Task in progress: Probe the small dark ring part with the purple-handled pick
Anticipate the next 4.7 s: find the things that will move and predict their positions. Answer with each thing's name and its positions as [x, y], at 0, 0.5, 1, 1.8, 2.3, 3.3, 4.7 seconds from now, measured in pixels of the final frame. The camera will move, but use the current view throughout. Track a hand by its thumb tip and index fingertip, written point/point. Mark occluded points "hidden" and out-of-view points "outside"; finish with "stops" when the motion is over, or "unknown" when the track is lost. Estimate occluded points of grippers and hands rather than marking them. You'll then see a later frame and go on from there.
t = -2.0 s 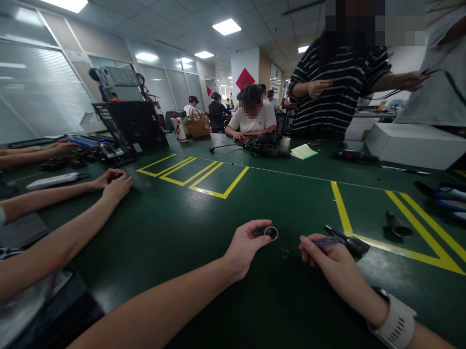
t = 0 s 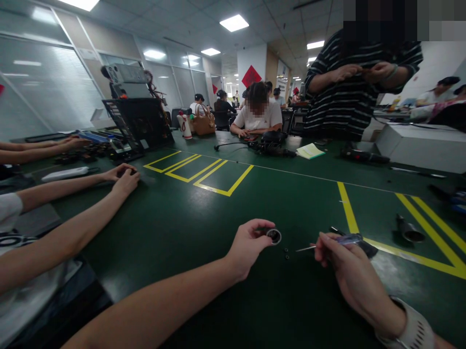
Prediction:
purple-handled pick: [335, 242] [325, 251] [327, 248] [316, 279] [325, 280] [321, 252] [317, 289]
dark tapered part with ring end: [273, 237] [273, 236] [274, 236] [273, 244] [272, 244] [274, 237] [277, 248]
left hand: [272, 241]/[275, 226] [278, 243]/[275, 227] [278, 243]/[276, 226] [275, 244]/[276, 233] [275, 244]/[275, 233] [278, 244]/[274, 227] [278, 244]/[283, 236]
right hand: [317, 232]/[317, 246] [306, 243]/[304, 259] [314, 239]/[312, 256] [296, 276]/[286, 269] [303, 271]/[294, 273] [306, 242]/[309, 260] [297, 283]/[282, 267]

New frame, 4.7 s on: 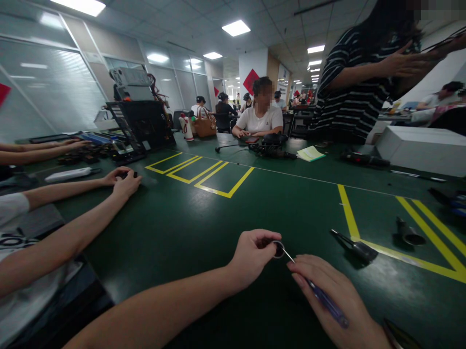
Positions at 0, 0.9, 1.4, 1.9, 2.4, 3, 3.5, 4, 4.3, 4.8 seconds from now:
purple-handled pick: [317, 291] [330, 314] [336, 317] [326, 307] [333, 309] [363, 274] [335, 264] [326, 267] [338, 251] [332, 262]
dark tapered part with ring end: [277, 249] [286, 252] [316, 236] [324, 240] [337, 240] [288, 222] [287, 232] [289, 237] [290, 238] [291, 241]
left hand: [279, 246]/[284, 238] [290, 260]/[300, 253] [322, 242]/[329, 236] [328, 255]/[337, 232] [347, 268]/[356, 225] [299, 234]/[293, 220] [298, 239]/[291, 237] [298, 244]/[293, 241] stops
right hand: [297, 284]/[282, 268] [313, 295]/[299, 294] [314, 289]/[299, 287] [309, 289]/[290, 276] [317, 288]/[298, 280] [337, 256]/[324, 264] [316, 254]/[314, 260] [310, 259]/[308, 264] [320, 241]/[319, 251] [312, 253]/[313, 264]

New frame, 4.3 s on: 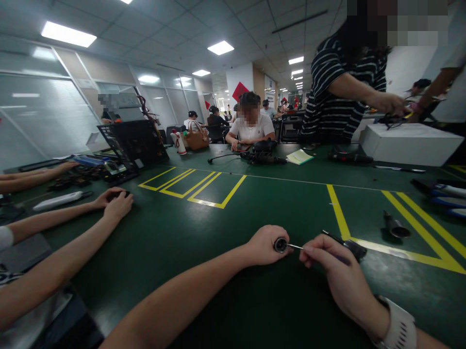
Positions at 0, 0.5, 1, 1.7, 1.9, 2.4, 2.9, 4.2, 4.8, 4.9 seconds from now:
purple-handled pick: [322, 254] [317, 265] [325, 260] [326, 260] [323, 258] [325, 260] [319, 252] [319, 260] stops
dark tapered part with ring end: [280, 244] [283, 247] [282, 245] [281, 243] [282, 244] [282, 244] [280, 242] [277, 239] stops
left hand: [292, 253]/[286, 250] [291, 253]/[285, 250] [292, 253]/[286, 250] [293, 250]/[285, 247] [292, 251]/[285, 248] [293, 250]/[285, 247] [294, 251]/[285, 247] [291, 248]/[284, 244] [292, 244]/[282, 242] [292, 245]/[281, 241]
right hand: [305, 245]/[305, 255] [298, 258]/[301, 269] [302, 251]/[304, 261] [302, 249]/[303, 258] [302, 248]/[304, 259] [302, 250]/[302, 260] [304, 243]/[307, 252] [301, 249]/[299, 254] stops

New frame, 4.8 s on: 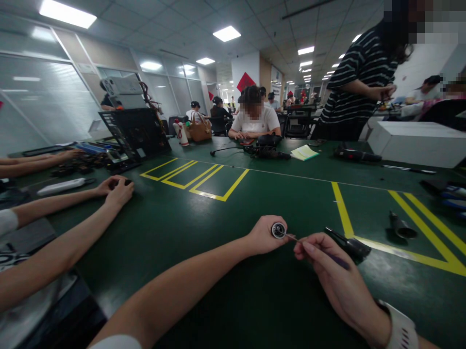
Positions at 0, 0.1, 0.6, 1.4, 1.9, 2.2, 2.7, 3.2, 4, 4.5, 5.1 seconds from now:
purple-handled pick: [324, 254] [324, 255] [325, 252] [315, 268] [315, 267] [318, 267] [320, 267] [321, 267] [321, 259] [422, 210] [392, 231]
dark tapered part with ring end: [278, 231] [279, 231] [279, 231] [277, 229] [276, 228] [273, 225] [272, 224] [276, 228] [306, 255] [397, 209] [383, 229]
dark tapered part with ring end: [352, 245] [352, 245] [352, 245] [352, 245] [352, 245] [352, 245] [352, 245] [352, 245] [352, 245] [352, 245] [316, 241]
left hand: [295, 240]/[284, 237] [295, 240]/[284, 236] [295, 240]/[284, 236] [292, 234]/[281, 234] [294, 235]/[282, 233] [293, 231]/[281, 229] [295, 232]/[281, 229] [298, 240]/[284, 233] [309, 231]/[319, 244] [332, 222]/[326, 214] [371, 283]/[367, 263]
right hand: [306, 243]/[302, 247] [305, 243]/[301, 248] [309, 241]/[306, 247] [297, 262]/[291, 260] [298, 262]/[294, 262] [301, 262]/[296, 261] [303, 259]/[295, 258] [304, 261]/[298, 257] [302, 261]/[299, 246] [381, 209]/[396, 203] [376, 229]/[381, 227]

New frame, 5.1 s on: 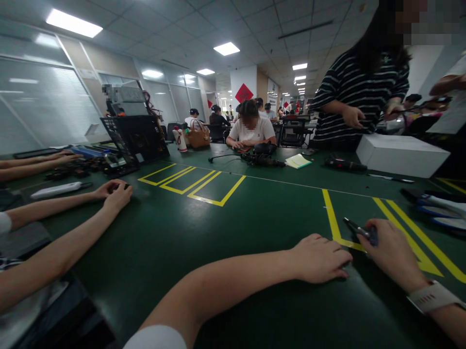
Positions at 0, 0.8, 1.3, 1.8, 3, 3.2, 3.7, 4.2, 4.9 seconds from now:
purple-handled pick: [373, 234] [349, 247] [295, 268] [318, 238] [321, 232] [333, 203] [295, 245] [323, 250] [320, 247]
dark tapered part with ring end: [362, 231] [353, 227] stops
dark tapered part with ring end: [305, 242] [269, 238] [261, 228] [260, 226] [274, 231] [274, 229] [269, 228] [279, 229] [282, 240]
left hand: [353, 279]/[351, 262] [275, 249]/[276, 233] [268, 237]/[266, 223] [264, 231]/[263, 220] [275, 235]/[278, 221] [275, 233]/[276, 220] [269, 230]/[271, 217] [280, 235]/[281, 220] [284, 245]/[287, 229]
right hand: [359, 232]/[364, 230] [335, 245]/[331, 237] [291, 271]/[284, 262] [304, 233]/[302, 246] [311, 224]/[312, 237] [314, 198]/[310, 200] [288, 243]/[282, 238] [308, 243]/[306, 255] [310, 238]/[309, 254]

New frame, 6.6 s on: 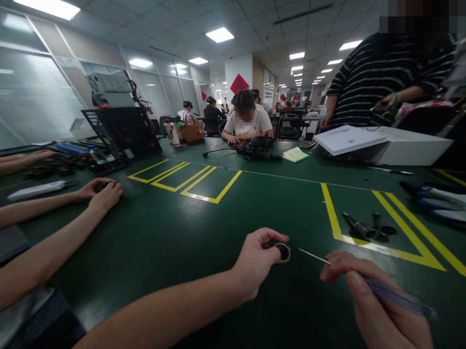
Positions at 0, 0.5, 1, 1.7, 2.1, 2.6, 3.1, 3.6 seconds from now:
purple-handled pick: [371, 284] [333, 283] [350, 253] [328, 253] [338, 251] [335, 287] [331, 300] [322, 248]
dark tapered part with ring end: [282, 252] [282, 252] [279, 250] [279, 244] [279, 243] [283, 251] [282, 253] [275, 238]
left hand: [285, 253]/[286, 242] [286, 257]/[287, 243] [282, 249]/[283, 239] [279, 246]/[283, 234] [278, 245]/[283, 232] [286, 251]/[290, 239] [285, 251]/[289, 243] [281, 247]/[279, 227]
right hand: [349, 279]/[333, 276] [309, 278]/[300, 279] [336, 249]/[323, 256] [306, 247]/[310, 268] [329, 244]/[320, 254] [312, 278]/[299, 271] [314, 297]/[300, 281] [309, 242]/[301, 250]

